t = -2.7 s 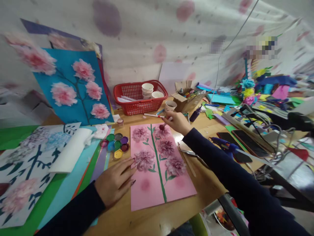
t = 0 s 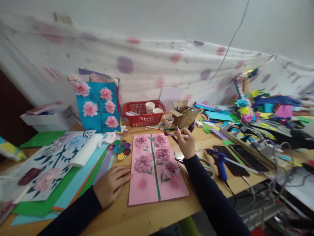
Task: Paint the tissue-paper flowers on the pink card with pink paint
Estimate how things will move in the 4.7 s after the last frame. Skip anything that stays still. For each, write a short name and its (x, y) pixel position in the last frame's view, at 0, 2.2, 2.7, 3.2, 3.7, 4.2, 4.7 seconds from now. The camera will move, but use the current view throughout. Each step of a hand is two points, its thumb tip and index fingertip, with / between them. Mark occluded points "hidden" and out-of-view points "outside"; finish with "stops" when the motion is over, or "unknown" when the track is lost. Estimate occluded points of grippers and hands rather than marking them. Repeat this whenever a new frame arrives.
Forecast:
pink card with tissue-paper flowers: (156, 165) (156, 165) (157, 164) (157, 162) (159, 161) (148, 153) (145, 134)
white-handled brush with pink bristles: (176, 134) (172, 138) (176, 143) (193, 147) (209, 138) (178, 128) (181, 119)
left hand: (121, 181)/(133, 177) (125, 189)/(126, 176) (131, 177)/(129, 167) (142, 175)/(135, 161) (143, 173)/(144, 155) (126, 162)/(126, 139) (122, 154)/(117, 132)
right hand: (173, 131)/(176, 140) (164, 141)/(166, 140) (168, 133)/(167, 136) (185, 135)/(193, 146) (195, 131)/(197, 140) (171, 129)/(170, 135) (169, 119)/(167, 120)

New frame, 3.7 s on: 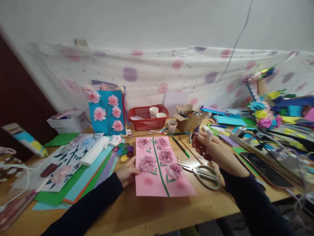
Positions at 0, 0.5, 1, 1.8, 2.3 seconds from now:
pink card with tissue-paper flowers: (160, 164) (148, 155) (146, 137) (165, 170) (162, 174)
white-handled brush with pink bristles: (209, 142) (179, 132) (179, 123) (187, 146) (151, 134)
left hand: (141, 174)/(145, 158) (125, 162)/(128, 141) (122, 153)/(120, 134) (146, 173)/(146, 170) (139, 179)/(138, 170)
right hand: (194, 135)/(196, 144) (171, 132)/(172, 138) (167, 122)/(166, 123) (187, 136)/(182, 143) (148, 139)/(148, 136)

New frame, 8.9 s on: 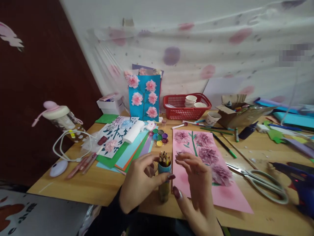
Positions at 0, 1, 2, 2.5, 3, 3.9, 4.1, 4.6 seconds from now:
blue and yellow tube of colored pencils: (164, 180) (169, 171) (152, 145) stops
red colored pencil: hidden hidden (227, 197) (294, 206) (258, 227) (254, 211) (235, 191) (225, 189)
left hand: (173, 174)/(165, 164) (173, 173)/(169, 163) (156, 140)/(150, 134) (157, 139)/(153, 133) (143, 139)/(143, 130) (180, 233)/(187, 205) outside/(190, 198) (174, 222)/(184, 198)
right hand: (175, 183)/(184, 163) (178, 174)/(178, 172) (276, 176)/(263, 168) (231, 170)/(228, 166) (248, 199)/(256, 187) (202, 173)/(205, 177) (189, 172)/(202, 184) (187, 177)/(198, 189)

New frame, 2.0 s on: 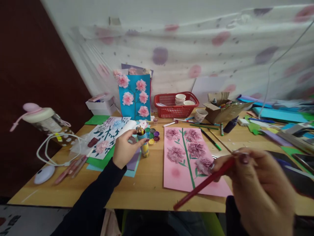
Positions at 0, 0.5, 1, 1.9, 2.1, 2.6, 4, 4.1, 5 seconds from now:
red colored pencil: (206, 182) (261, 184) (234, 206) (232, 194) (217, 178) (210, 177) (207, 177) stops
left hand: (146, 137)/(141, 132) (147, 137)/(143, 130) (134, 137)/(134, 128) (170, 222)/(177, 197) (176, 225)/(180, 189) (166, 213)/(174, 191) (163, 210)/(172, 180) stops
right hand: (243, 159)/(235, 154) (213, 159)/(211, 156) (226, 183)/(232, 172) (190, 165)/(193, 168) (178, 165)/(190, 175) (178, 171)/(187, 180) (177, 171)/(184, 180) stops

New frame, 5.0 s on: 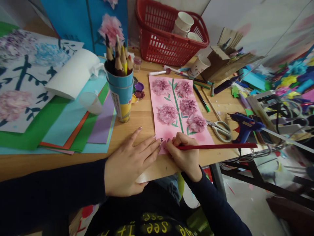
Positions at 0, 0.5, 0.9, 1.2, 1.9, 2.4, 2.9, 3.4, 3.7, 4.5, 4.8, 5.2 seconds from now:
right hand: (169, 142)/(179, 151) (171, 138)/(182, 148) (171, 138)/(181, 148) (171, 139)/(182, 148) (172, 140)/(182, 149) (171, 141)/(182, 149) (171, 140)/(181, 149) (172, 141)/(183, 150) (171, 141)/(181, 150) (174, 139)/(185, 147) stops

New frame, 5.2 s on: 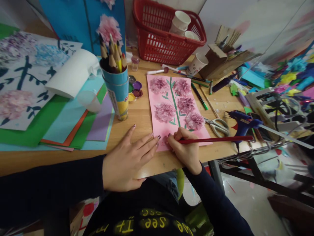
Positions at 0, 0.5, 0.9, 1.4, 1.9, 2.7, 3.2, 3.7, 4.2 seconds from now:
right hand: (170, 137)/(181, 145) (170, 138)/(180, 146) (173, 136)/(185, 145) (173, 136)/(183, 145) (172, 137)/(183, 145) (173, 136)/(185, 144) (173, 138)/(184, 145) (173, 139)/(183, 146) (176, 137)/(186, 144)

